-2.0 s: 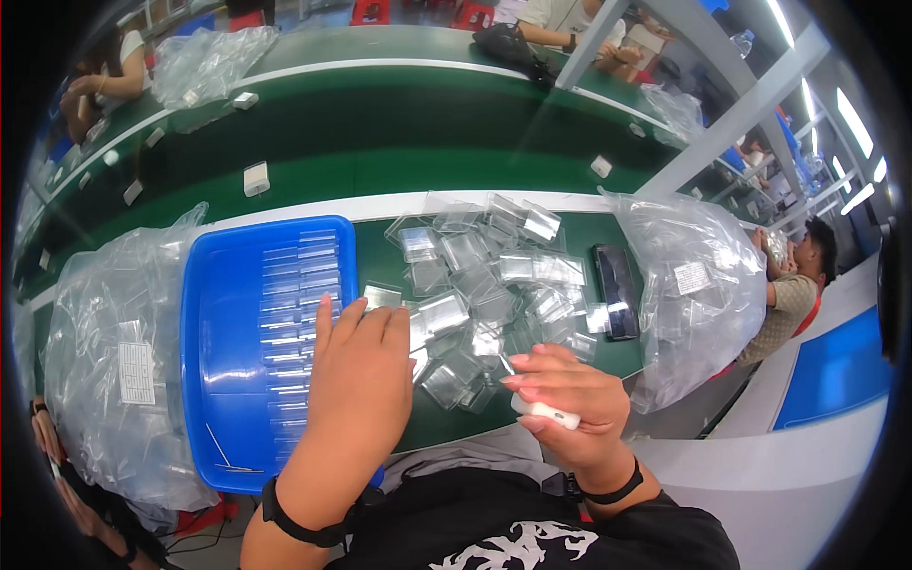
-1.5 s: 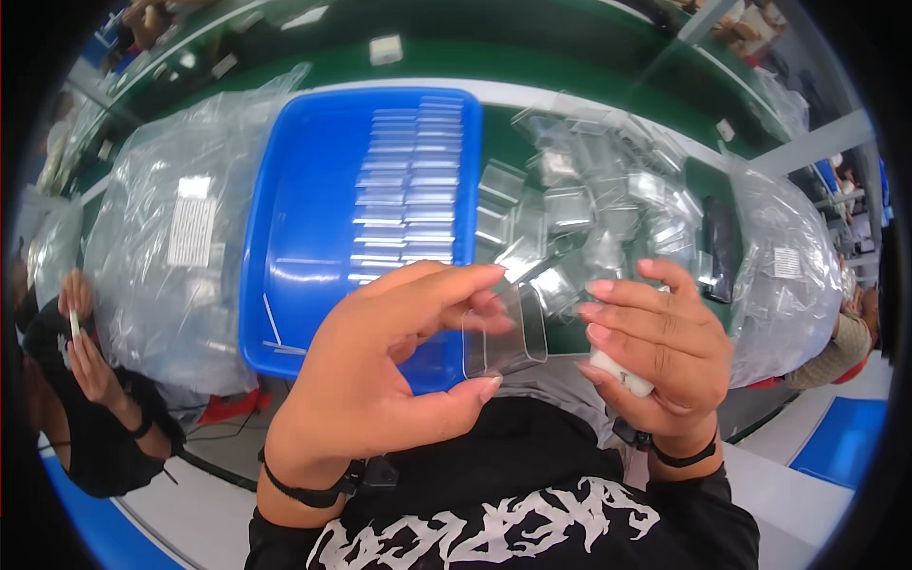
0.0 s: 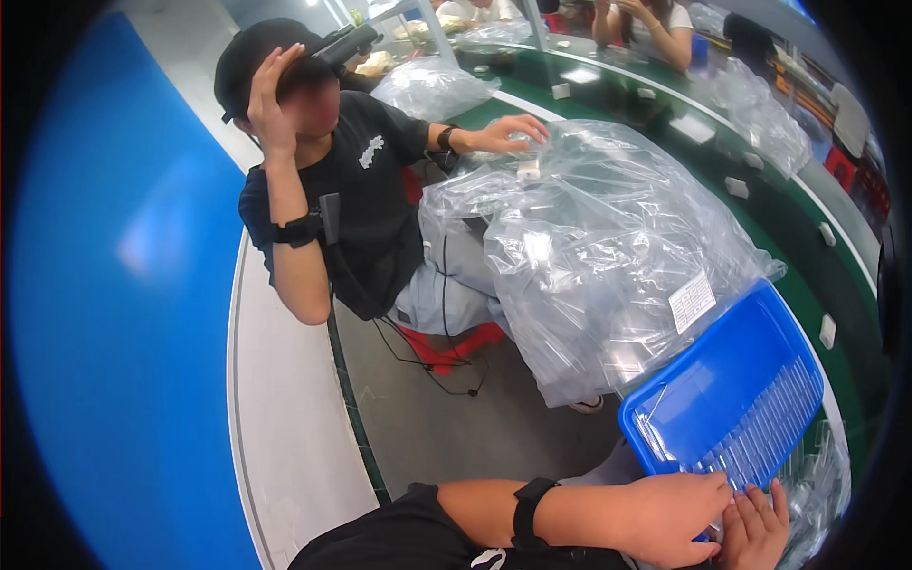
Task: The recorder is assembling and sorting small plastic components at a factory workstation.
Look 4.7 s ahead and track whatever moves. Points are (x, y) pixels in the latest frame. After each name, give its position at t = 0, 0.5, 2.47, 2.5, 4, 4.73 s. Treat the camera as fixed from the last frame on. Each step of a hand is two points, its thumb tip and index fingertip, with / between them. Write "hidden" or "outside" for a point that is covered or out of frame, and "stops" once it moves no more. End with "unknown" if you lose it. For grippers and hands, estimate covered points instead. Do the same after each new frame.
white plastic component with short wires: hidden (730, 525) (714, 530) (714, 531) (706, 546) outside
clear plastic sleeve: hidden hidden (692, 526) (692, 527) (684, 535) outside
left hand: (698, 546)/(700, 526) (707, 532)/(712, 504) (666, 539)/(717, 502) (666, 539)/(718, 502) (656, 556)/(709, 513) outside
right hand: (722, 530)/(732, 505) (735, 526)/(745, 502) (695, 559)/(733, 506) (695, 558)/(732, 508) outside/(740, 515) outside/(691, 552)

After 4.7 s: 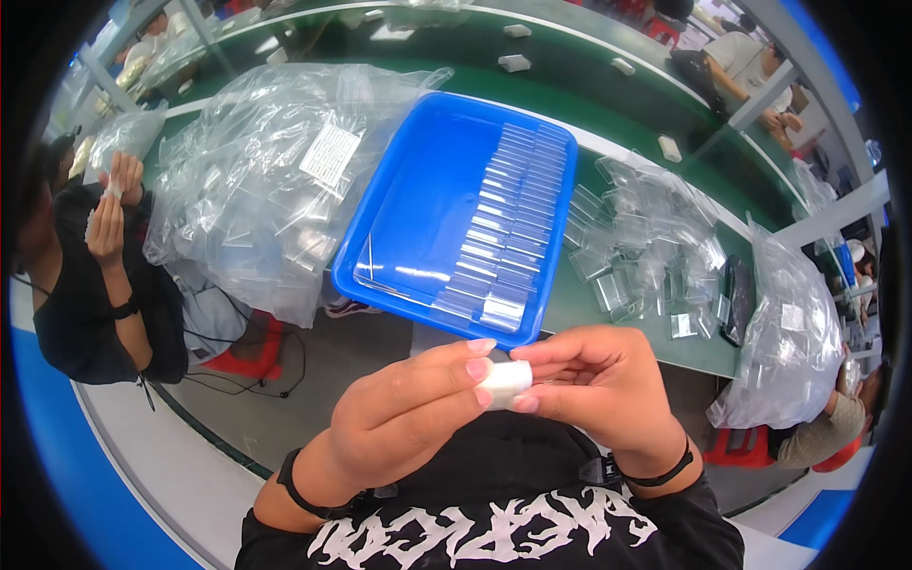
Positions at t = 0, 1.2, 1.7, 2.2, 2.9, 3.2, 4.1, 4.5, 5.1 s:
white plastic component with short wires: (504, 382) (458, 391) (497, 381) (300, 246) (280, 240) (285, 255) (277, 274) (282, 284) (283, 300)
clear plastic sleeve: (496, 386) (458, 391) (497, 381) (298, 250) (279, 243) (284, 258) (276, 277) (281, 286) (283, 304)
left hand: (475, 407)/(481, 392) (435, 381)/(458, 364) (466, 387)/(494, 351) (312, 271)/(299, 212) (289, 253)/(286, 220) (290, 266)/(290, 230) (279, 280)/(299, 249) (279, 286)/(295, 256) (309, 309)/(290, 272)
right hand: (520, 402)/(510, 352) (474, 419)/(468, 389) (513, 387)/(508, 361) (273, 47)/outside (299, 230)/(264, 216) (302, 243)/(281, 230) (288, 263)/(265, 247) (304, 275)/(279, 259) (304, 289)/(253, 273)

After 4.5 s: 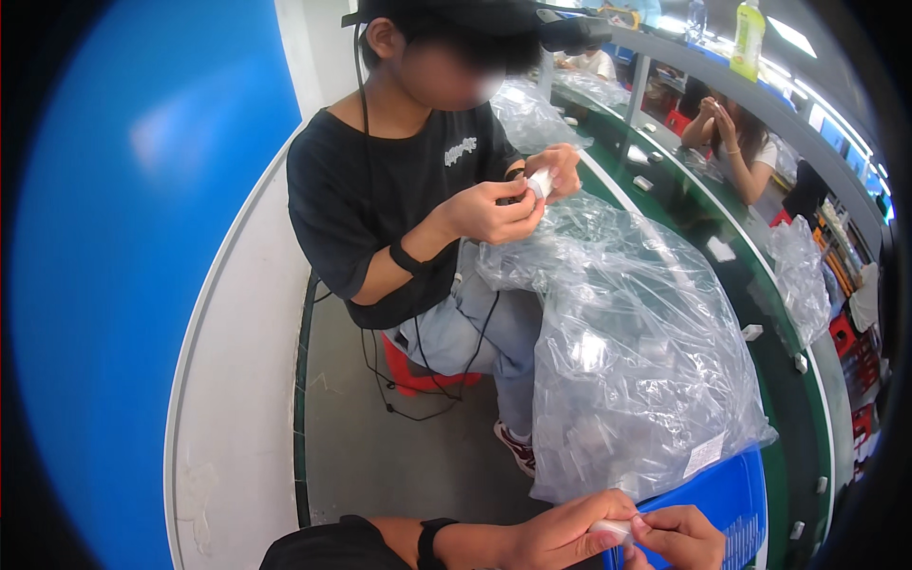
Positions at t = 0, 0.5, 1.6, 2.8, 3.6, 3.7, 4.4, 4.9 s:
white plastic component with short wires: (613, 532) (602, 536) outside (601, 559) outside outside outside outside
clear plastic sleeve: (610, 532) (599, 538) outside (594, 564) outside outside outside outside
left hand: (615, 538)/(635, 521) (600, 557)/(621, 525) outside/(664, 544) outside/(655, 533) outside/(648, 558) outside/(648, 561) outside/(663, 559) outside/(660, 552)
right hand: (633, 550)/(638, 527) (623, 557)/(627, 529) outside/(668, 564) outside/(669, 563) outside/(658, 569) outside outside outside

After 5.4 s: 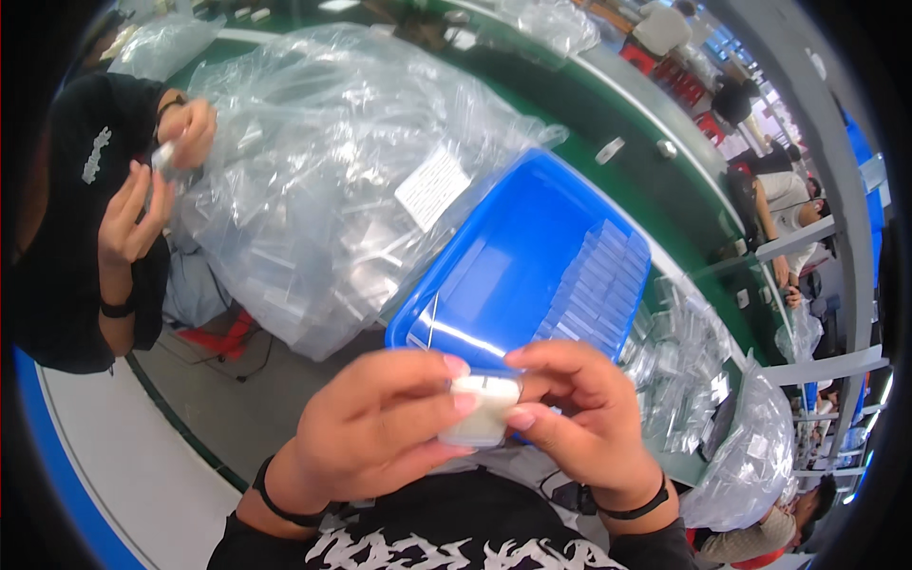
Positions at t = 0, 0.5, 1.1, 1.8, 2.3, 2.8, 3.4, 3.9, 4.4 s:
white plastic component with short wires: (480, 409) (495, 434) (461, 413) (711, 243) stops
clear plastic sleeve: (480, 410) (495, 434) (461, 413) (711, 243) stops
left hand: (460, 450)/(471, 402) (472, 487)/(478, 404) (445, 458)/(434, 381) (394, 410)/(390, 400) (417, 455)/(413, 450) (381, 458)/(375, 457) (395, 413)/(400, 415) (411, 453)/(437, 320) (522, 81)/(516, 82)
right hand: (509, 429)/(508, 364) (503, 476)/(502, 398) (507, 442)/(505, 368) (766, 566)/(820, 466) (780, 543)/(799, 440) (633, 445)/(662, 417) (623, 464)/(648, 433) (630, 434)/(657, 411) (633, 434)/(666, 414)

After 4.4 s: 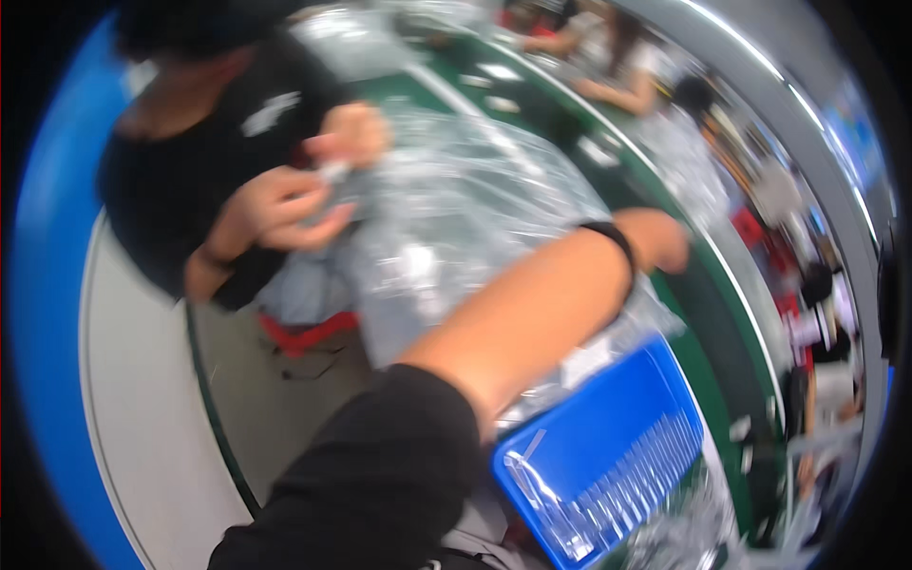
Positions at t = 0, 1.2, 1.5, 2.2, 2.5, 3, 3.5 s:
left hand: (667, 264)/(660, 259) (629, 227)/(619, 228) (625, 221)/(608, 217) (603, 217)/(589, 211) (600, 218)/(586, 210) (595, 216)/(583, 209) (587, 213)/(574, 209)
right hand: outside/(656, 569) outside outside outside stops

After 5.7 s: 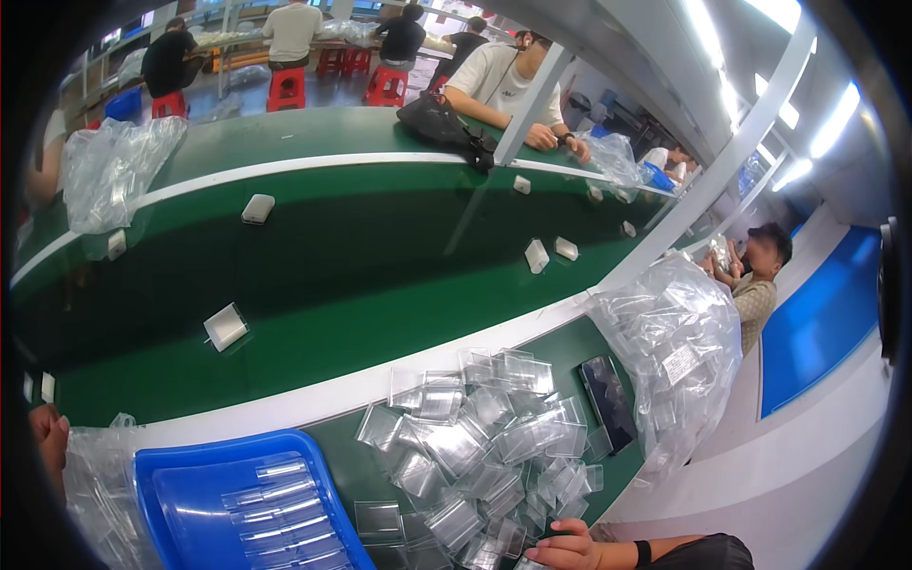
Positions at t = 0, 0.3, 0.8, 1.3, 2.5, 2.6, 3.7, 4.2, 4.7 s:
left hand: (63, 417)/(58, 445) (62, 420)/(59, 446) (60, 425)/(56, 438) (62, 429)/(56, 445) (65, 426)/(58, 438) (64, 427)/(58, 438) (83, 418)/(72, 448) (84, 390)/(74, 417) unknown
right hand: outside outside outside outside outside outside outside/(562, 552) (542, 540)/(552, 516) (514, 563)/(527, 547)

